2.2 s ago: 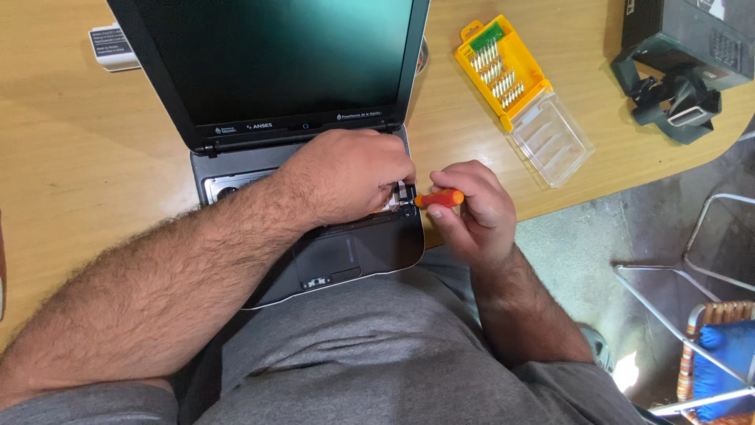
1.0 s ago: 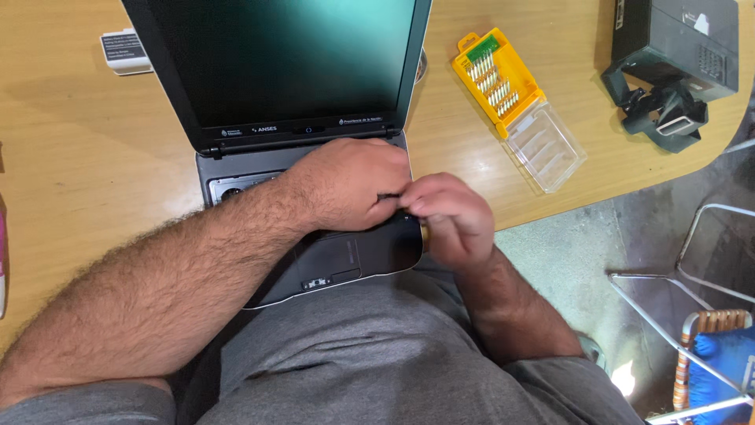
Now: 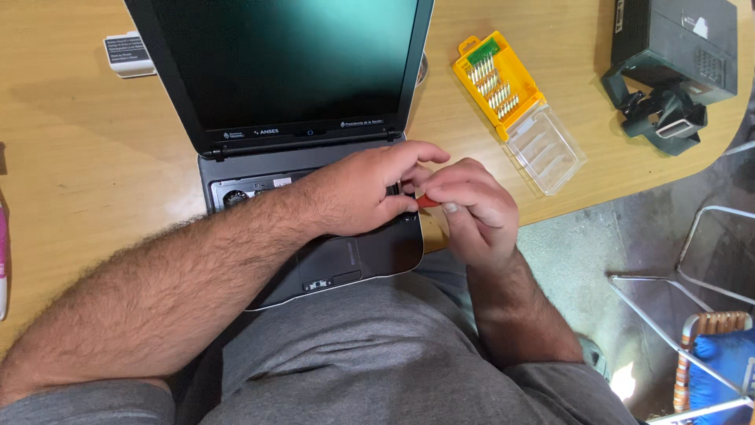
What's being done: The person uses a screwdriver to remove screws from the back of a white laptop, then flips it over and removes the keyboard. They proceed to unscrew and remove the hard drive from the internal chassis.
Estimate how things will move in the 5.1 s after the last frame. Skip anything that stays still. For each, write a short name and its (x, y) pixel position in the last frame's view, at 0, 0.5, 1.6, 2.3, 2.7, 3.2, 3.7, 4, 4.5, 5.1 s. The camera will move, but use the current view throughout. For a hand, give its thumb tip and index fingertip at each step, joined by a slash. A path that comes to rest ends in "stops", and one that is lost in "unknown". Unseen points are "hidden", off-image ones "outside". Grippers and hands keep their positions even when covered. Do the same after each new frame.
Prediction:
orange and red screwdriver: (426, 202) (426, 202) (423, 201) (425, 200) (426, 201) (425, 202) (422, 199) (421, 199) (418, 198) (413, 178)
left hand: (422, 205)/(446, 163) (424, 216)/(430, 183) (427, 215)/(420, 197) (427, 210)/(419, 197) (422, 210)/(418, 198) (419, 208)/(420, 201) (423, 212)/(419, 194) (424, 208)/(421, 197) (424, 209)/(420, 195) (419, 189)/(417, 181)
right hand: (442, 197)/(429, 189) (429, 210)/(436, 194) (428, 199)/(431, 191) (436, 195)/(430, 187) (433, 211)/(433, 192) (442, 193)/(428, 189) (431, 199)/(430, 185) (437, 198)/(427, 191) (422, 198)/(426, 189) (455, 194)/(452, 176)

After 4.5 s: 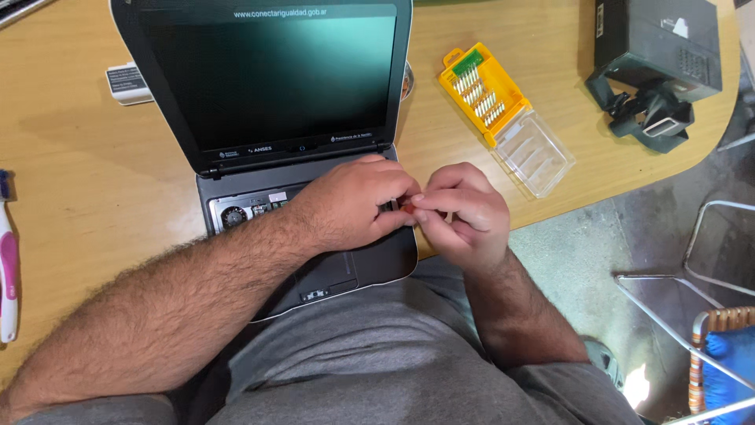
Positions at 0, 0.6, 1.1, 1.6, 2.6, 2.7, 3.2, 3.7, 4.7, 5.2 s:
orange and red screwdriver: (408, 207) (403, 187) (381, 143) (380, 143) (349, 171) (359, 179) (376, 210) (331, 158) (323, 173) (323, 177)
left hand: (415, 217)/(411, 204) (409, 198)/(407, 190) (394, 157)/(398, 130) (394, 157)/(397, 129) (363, 183)/(369, 154) (369, 191)/(375, 159) (314, 208)/(305, 192) (296, 207)/(289, 204) (290, 193)/(290, 186) (297, 197)/(295, 187)
right hand: (412, 206)/(415, 197) (445, 201)/(441, 184) (415, 205)/(419, 185) (425, 183)/(424, 182) (446, 100)/(444, 98) (417, 180)/(414, 132) (370, 220)/(381, 189) (325, 164)/(325, 134) (320, 181)/(312, 161) (321, 190)/(313, 166)

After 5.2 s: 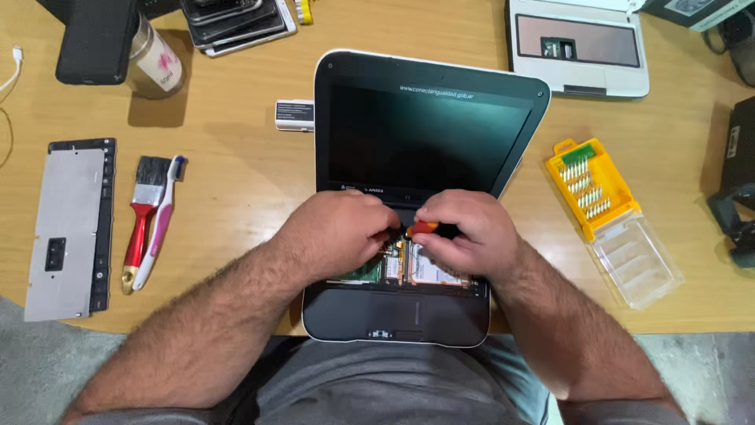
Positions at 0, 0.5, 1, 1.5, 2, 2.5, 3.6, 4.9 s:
left hand: (388, 238)/(389, 229) (396, 234)/(396, 227) (401, 236)/(409, 223) (415, 231)/(423, 197) (417, 237)/(415, 221) (412, 235)/(411, 233) (412, 236)/(413, 227) (416, 239)/(416, 222)
right hand: (414, 239)/(414, 216) (416, 239)/(414, 221) (425, 230)/(409, 228) (427, 223)/(409, 221) (414, 230)/(413, 218) (427, 226)/(411, 229) (419, 224)/(410, 224) (414, 238)/(412, 216)

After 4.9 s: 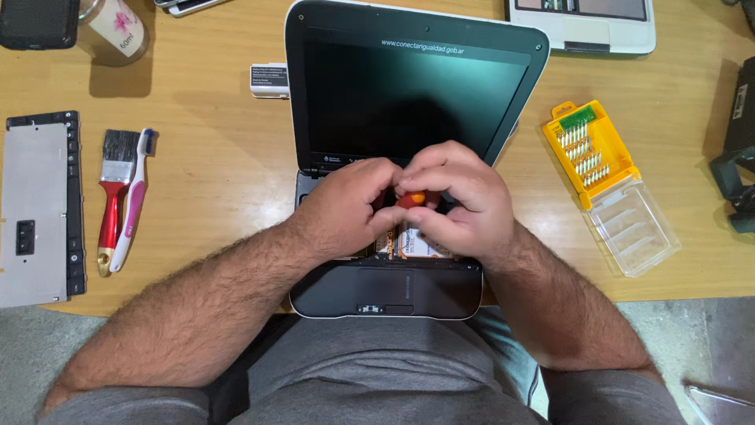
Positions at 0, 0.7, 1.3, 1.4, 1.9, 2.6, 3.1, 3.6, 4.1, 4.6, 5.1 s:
orange and red screwdriver: (409, 201) (405, 202) (401, 203) (401, 202) (408, 203) (404, 199) (392, 190) (362, 163) (388, 195) (385, 195) (360, 164)
left hand: (406, 211)/(405, 194) (399, 207)/(398, 204) (404, 209)/(402, 195) (405, 210)/(402, 192) (402, 210)/(400, 201) (402, 211)/(401, 198) (394, 203)/(393, 192) (371, 177)/(375, 168) (388, 205)/(389, 196) (388, 206)/(393, 195) (369, 176)/(373, 161)
right hand: (402, 210)/(400, 186) (420, 193)/(396, 201) (402, 202)/(399, 191) (406, 198)/(397, 194) (411, 203)/(397, 186) (414, 201)/(400, 180) (430, 190)/(419, 165) (414, 193)/(408, 180) (415, 182)/(410, 181) (418, 180)/(410, 180) (400, 207)/(404, 181)

